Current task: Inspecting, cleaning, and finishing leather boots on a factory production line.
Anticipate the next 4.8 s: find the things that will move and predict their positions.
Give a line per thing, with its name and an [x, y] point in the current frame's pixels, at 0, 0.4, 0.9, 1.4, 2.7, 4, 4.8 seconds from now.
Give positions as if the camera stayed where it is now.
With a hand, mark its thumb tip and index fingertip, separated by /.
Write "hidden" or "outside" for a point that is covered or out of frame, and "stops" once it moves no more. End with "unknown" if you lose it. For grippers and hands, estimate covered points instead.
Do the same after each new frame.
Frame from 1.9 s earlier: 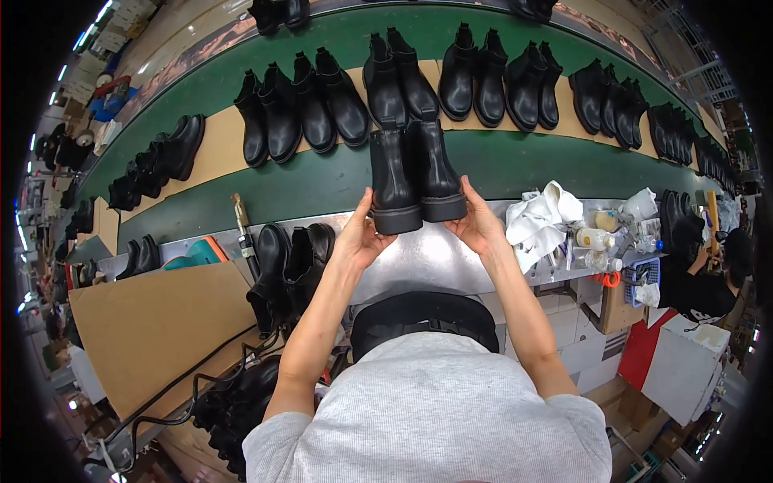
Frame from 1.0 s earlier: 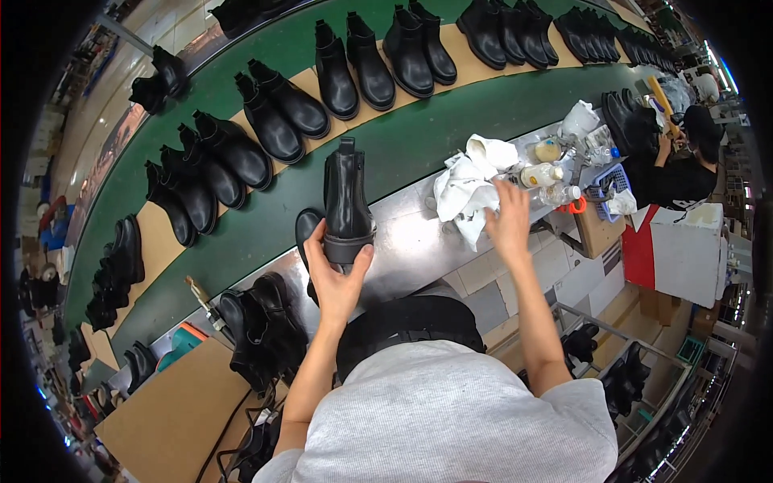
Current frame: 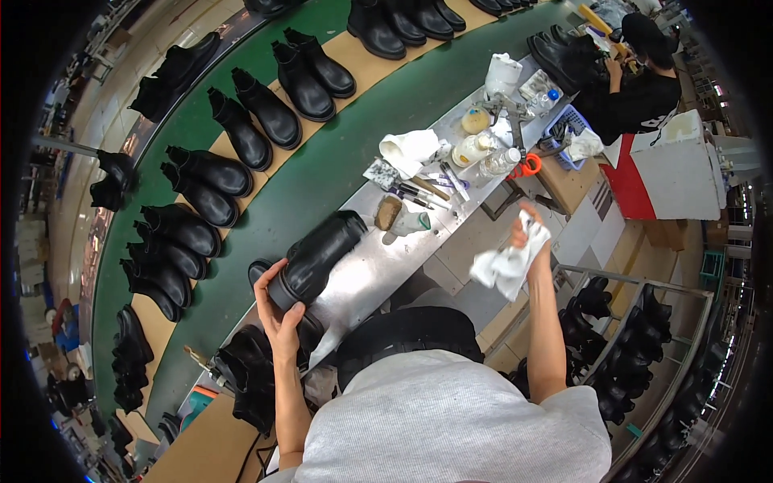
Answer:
black leather ankle boot: [318, 257] [331, 265] [349, 304] [330, 314] [328, 317] [332, 304] [333, 310]
stained white cloth: [510, 260] [498, 204] [518, 185] [390, 334] [372, 337] [391, 326] [381, 334]
left hand: [301, 303]/[277, 268] [271, 280]/[287, 269] [311, 294]/[319, 283] [323, 304]/[325, 291] [324, 311]/[326, 298] [326, 306]/[328, 291] [320, 313]/[325, 301]
right hand: [527, 217]/[524, 206] [505, 186]/[504, 165] [513, 158]/[511, 143] [366, 319]/[365, 316] [351, 315]/[360, 319] [358, 322]/[356, 319] [350, 322]/[355, 324]

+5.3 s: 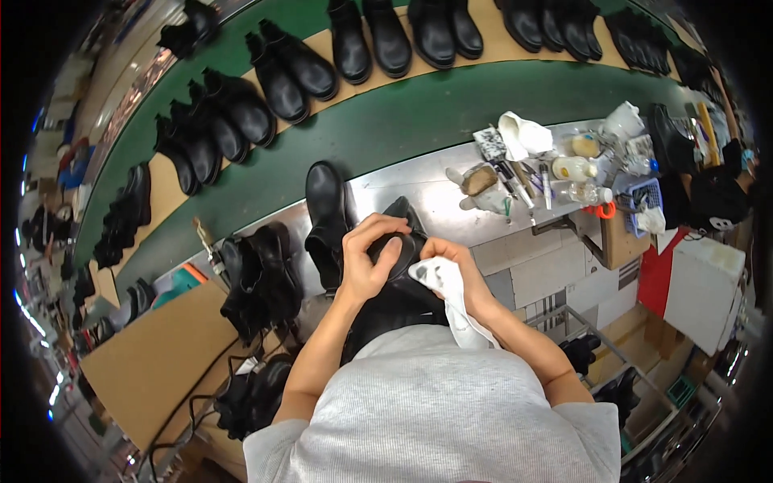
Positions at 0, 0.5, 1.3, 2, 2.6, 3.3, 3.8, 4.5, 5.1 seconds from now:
stained white cloth: [452, 296] [449, 302] [457, 294] [460, 289] [461, 278] [455, 295] [455, 298] [467, 279] [468, 281]
right hand: [425, 263]/[427, 269] [423, 268]/[426, 274] [428, 272]/[435, 274] [432, 258]/[432, 265] [433, 242]/[429, 252] [424, 268]/[436, 274] [422, 270]/[431, 274] [436, 240]/[434, 253] [435, 252]/[428, 261]

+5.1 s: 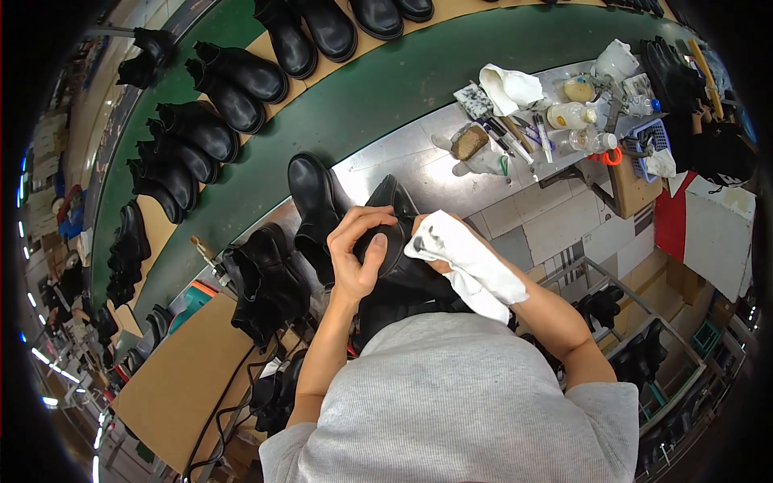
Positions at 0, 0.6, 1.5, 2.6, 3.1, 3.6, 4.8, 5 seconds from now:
black leather ankle boot: [393, 244] [389, 242] [387, 240] hidden hidden hidden [412, 252] [420, 248]
stained white cloth: [465, 262] [458, 274] [456, 285] [456, 275] [456, 285] [461, 270] [442, 177] [442, 177]
right hand: [423, 235]/[419, 245] [409, 246]/[419, 257] [409, 255]/[420, 262] [413, 251]/[420, 259] [414, 248]/[420, 258] [416, 249]/[424, 258] [477, 111]/[474, 82] [500, 78]/[494, 60]

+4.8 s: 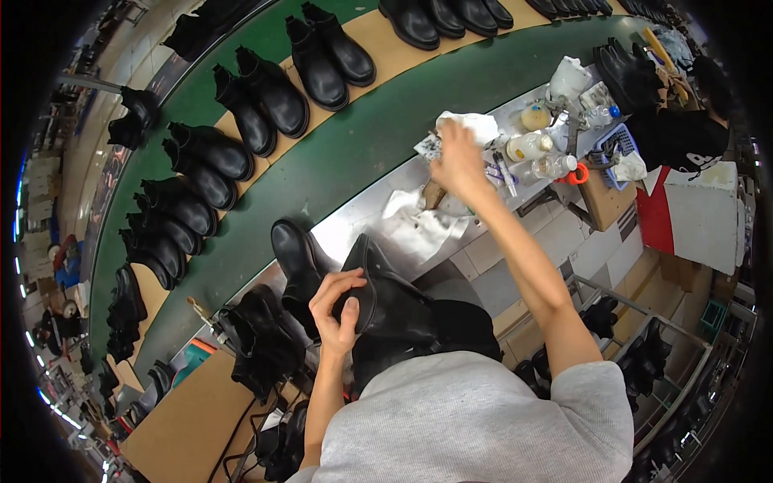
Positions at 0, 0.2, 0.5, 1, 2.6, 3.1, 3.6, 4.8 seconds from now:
black leather ankle boot: [297, 269] [297, 269] [297, 269] [297, 269] [297, 269] [297, 269] [297, 269] [294, 301]
black leather ankle boot: [386, 304] [393, 300] [390, 297] [392, 298] [364, 290] [377, 299] [382, 295] [383, 246]
white cloth: [473, 128] [472, 131] [498, 185] [514, 192] [422, 315] [424, 292] [446, 259] [485, 169]
plastic bottle of yellowish liquid: [528, 147] [528, 147] [528, 147] [547, 140] [539, 147] stops
left hand: [359, 301]/[360, 283] [365, 301]/[366, 283] [358, 294]/[359, 277] [356, 290]/[359, 274] [358, 296]/[362, 279] [360, 299]/[364, 280] [360, 304]/[347, 278] [274, 274]/[276, 249]
right hand: [439, 160]/[434, 132] [460, 122]/[452, 105] [499, 151]/[500, 146] [524, 178]/[531, 157] [395, 306]/[382, 282] [391, 287]/[382, 280] [440, 226]/[423, 222] [385, 234]/[365, 213]

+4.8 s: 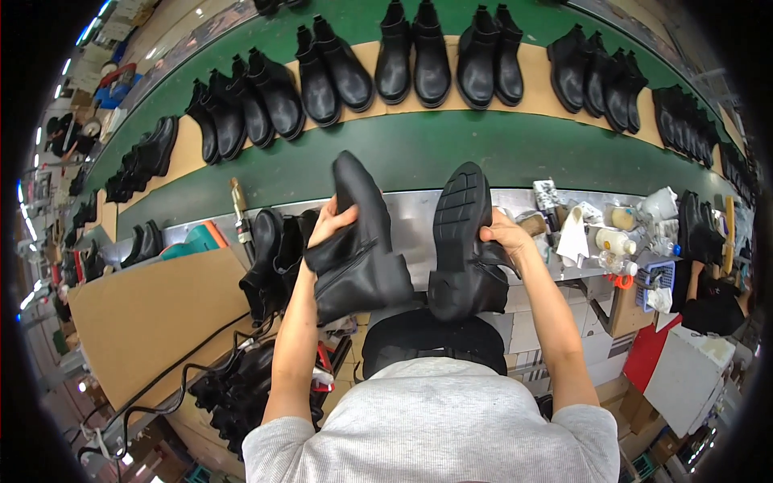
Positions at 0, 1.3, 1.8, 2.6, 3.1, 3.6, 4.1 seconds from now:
black leather ankle boot: [360, 248] [349, 197] [109, 125] [156, 143] stops
black leather ankle boot: [463, 245] [398, 214] [136, 113] [174, 136] stops
black leather ankle boot: [227, 115] [227, 115] [227, 115] [212, 124] [356, 204] [399, 228] [371, 174]
black leather ankle boot: [204, 123] [204, 123] [204, 123] [195, 119] [398, 196] [432, 209] [396, 219]
left hand: [360, 211]/[369, 189] [355, 240]/[348, 219] [125, 141]/[121, 145] [192, 130]/[190, 124] [371, 256]/[369, 252] [322, 216]/[366, 229] [361, 201]/[400, 204]
right hand: [481, 237]/[460, 208] [469, 237]/[470, 219] [457, 266]/[473, 220] [450, 271]/[469, 224] [417, 199]/[419, 170] [452, 214]/[431, 228] [466, 202]/[431, 207]

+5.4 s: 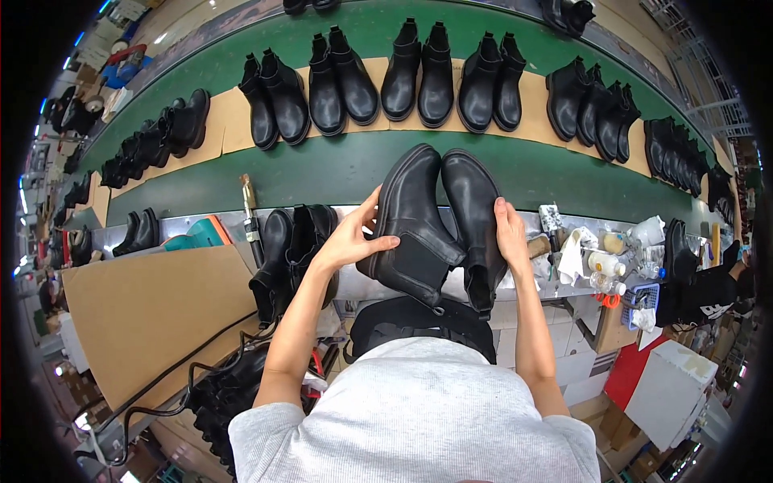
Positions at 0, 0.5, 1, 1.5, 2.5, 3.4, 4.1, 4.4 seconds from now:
black leather ankle boot: [411, 226] [408, 168] [395, 239] [390, 239] [382, 271] [412, 272] [410, 275] [422, 280]
black leather ankle boot: [475, 223] [456, 171] [441, 239] [472, 238] stops
purple-ended touch-up pen: hidden hidden hidden hidden [539, 248] [515, 230] [478, 281] [446, 149]
left hand: [399, 244]/[387, 181] [380, 180]/[394, 195] [401, 228]/[377, 223] [395, 203]/[389, 200] [372, 229]/[358, 191] [431, 221]/[402, 186] [428, 224]/[400, 189] [450, 235]/[425, 187]
right hand: [498, 200]/[496, 213] [481, 171]/[453, 182] [445, 229]/[458, 227] [462, 210]/[459, 204] [516, 235]/[513, 234] [487, 231]/[491, 212] [458, 273]/[459, 260] [448, 189]/[457, 179]

